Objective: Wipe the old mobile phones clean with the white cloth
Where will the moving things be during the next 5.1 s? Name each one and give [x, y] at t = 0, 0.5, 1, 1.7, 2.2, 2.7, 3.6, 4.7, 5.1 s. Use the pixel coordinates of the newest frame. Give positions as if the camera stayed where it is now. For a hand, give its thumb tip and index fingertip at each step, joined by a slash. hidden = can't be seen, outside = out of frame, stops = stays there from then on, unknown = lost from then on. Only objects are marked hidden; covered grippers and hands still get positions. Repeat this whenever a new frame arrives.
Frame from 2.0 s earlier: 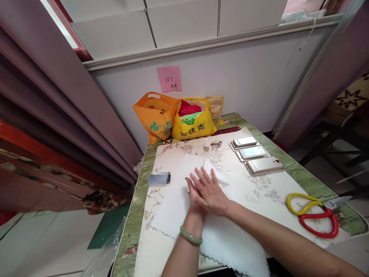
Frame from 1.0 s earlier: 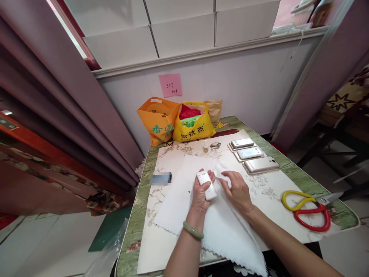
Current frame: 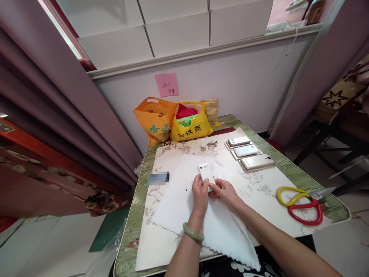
white keypad mobile phone: [206, 177] [197, 182] [198, 182] [198, 182] [195, 180] [197, 180] [192, 177] [195, 175] [194, 174]
white cloth with zigzag edges: [206, 216] [206, 216] [208, 220] [215, 206] [210, 210] [207, 211] [203, 213] [203, 210] [200, 206]
left hand: [209, 179]/[207, 175] [193, 175]/[200, 172] [190, 175]/[197, 170] [191, 176]/[197, 171] [188, 176]/[197, 172] [186, 172]/[198, 167] [183, 171]/[196, 170] [185, 166]/[196, 163] [185, 166]/[194, 162]

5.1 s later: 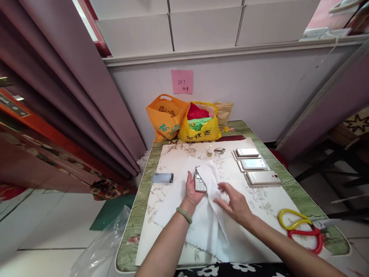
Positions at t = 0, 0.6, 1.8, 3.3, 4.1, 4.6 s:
white cloth with zigzag edges: [203, 215] [210, 219] [208, 220] [199, 215] [203, 216] [200, 218]
right hand: [215, 200]/[217, 185] [256, 242]/[243, 233] [210, 191]/[212, 189] [194, 213]/[194, 186] [198, 194]/[197, 175] [198, 202]/[198, 180]

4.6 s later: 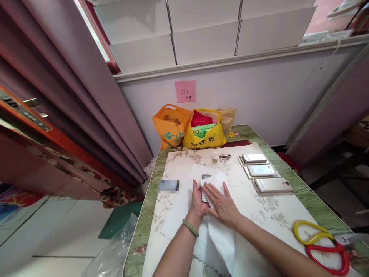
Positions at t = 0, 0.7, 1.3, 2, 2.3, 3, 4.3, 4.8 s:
white keypad mobile phone: [205, 192] [206, 192] [206, 193] [207, 183] [205, 194] [206, 183] [207, 186] [205, 190]
right hand: [205, 211]/[204, 188] [204, 201]/[203, 181] [206, 193]/[204, 178] [217, 198]/[210, 188] [205, 207]/[202, 188] [207, 205]/[200, 193] [203, 218]/[203, 192] [202, 205]/[203, 184]

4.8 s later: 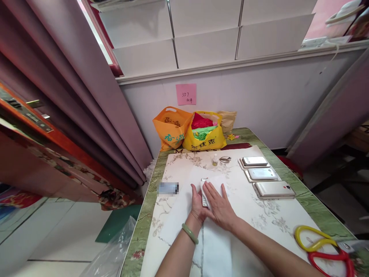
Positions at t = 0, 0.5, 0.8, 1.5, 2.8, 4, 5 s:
white keypad mobile phone: [205, 193] [203, 192] [206, 192] [208, 191] hidden [207, 205] [210, 193]
left hand: [195, 185]/[208, 184] [194, 184]/[206, 181] [194, 185]/[209, 185] [195, 184]/[209, 186] [208, 188]/[211, 187] [215, 192]/[219, 189] [207, 184]/[213, 183]
right hand: [202, 209]/[203, 187] [201, 198]/[201, 179] [205, 220]/[204, 196] [205, 225]/[203, 200] [210, 205]/[204, 203] [217, 182]/[213, 185] [227, 183]/[224, 187]

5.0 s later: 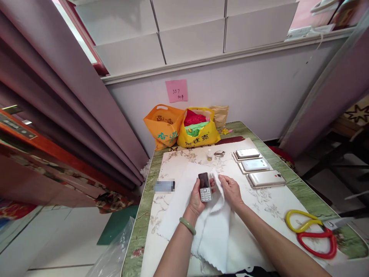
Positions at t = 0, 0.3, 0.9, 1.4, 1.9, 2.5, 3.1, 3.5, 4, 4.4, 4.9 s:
white keypad mobile phone: [205, 188] [207, 188] [200, 185] [201, 186] [203, 187] [209, 195] [213, 177] [221, 181] [211, 206] [213, 199] [219, 191]
white cloth with zigzag edges: [206, 221] [206, 220] [204, 220] [208, 221] [208, 224] [209, 226] [215, 225] [217, 223] [213, 231] [213, 229] [214, 220]
left hand: [202, 180]/[208, 178] [206, 182]/[207, 178] [198, 179]/[201, 179] [198, 179]/[201, 178] [199, 179]/[205, 179] [206, 183]/[211, 185] [209, 169]/[212, 175] [218, 175]/[217, 180] [214, 208]/[211, 211] [215, 193]/[214, 198] [218, 187]/[219, 192]
right hand: [221, 177]/[218, 181] [219, 174]/[216, 182] [211, 211]/[215, 204] [231, 224]/[230, 226] [214, 183]/[217, 188] [213, 178]/[216, 186] [218, 181]/[213, 188] [227, 179]/[220, 182] [214, 192]/[218, 194] [219, 183]/[218, 191] [227, 176]/[220, 184]

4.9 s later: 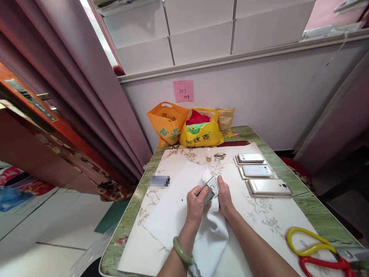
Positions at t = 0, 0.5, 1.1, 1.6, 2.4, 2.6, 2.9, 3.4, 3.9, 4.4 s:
white keypad mobile phone: [209, 191] [206, 181] [197, 193] [199, 210] [203, 200] [204, 197] [210, 190] [210, 172] [207, 186] [200, 174]
white cloth with zigzag edges: [199, 221] [202, 225] [200, 228] [199, 231] [201, 226] [202, 226] [201, 225] [202, 221] [200, 221] [199, 219]
left hand: [208, 186]/[209, 192] [204, 183]/[206, 189] [197, 184]/[192, 180] [202, 212]/[200, 211] [208, 197]/[205, 200] [210, 193]/[207, 197] [213, 187]/[209, 194] [209, 168]/[206, 178] [210, 182]/[205, 191] [200, 171]/[201, 178]
right hand: [220, 177]/[212, 184] [210, 182]/[205, 187] [203, 189]/[207, 197] [202, 190]/[211, 197] [211, 182]/[209, 188] [214, 180]/[212, 190] [220, 178]/[213, 185] [215, 179]/[210, 187] [214, 178]/[212, 185] [211, 181]/[210, 186]

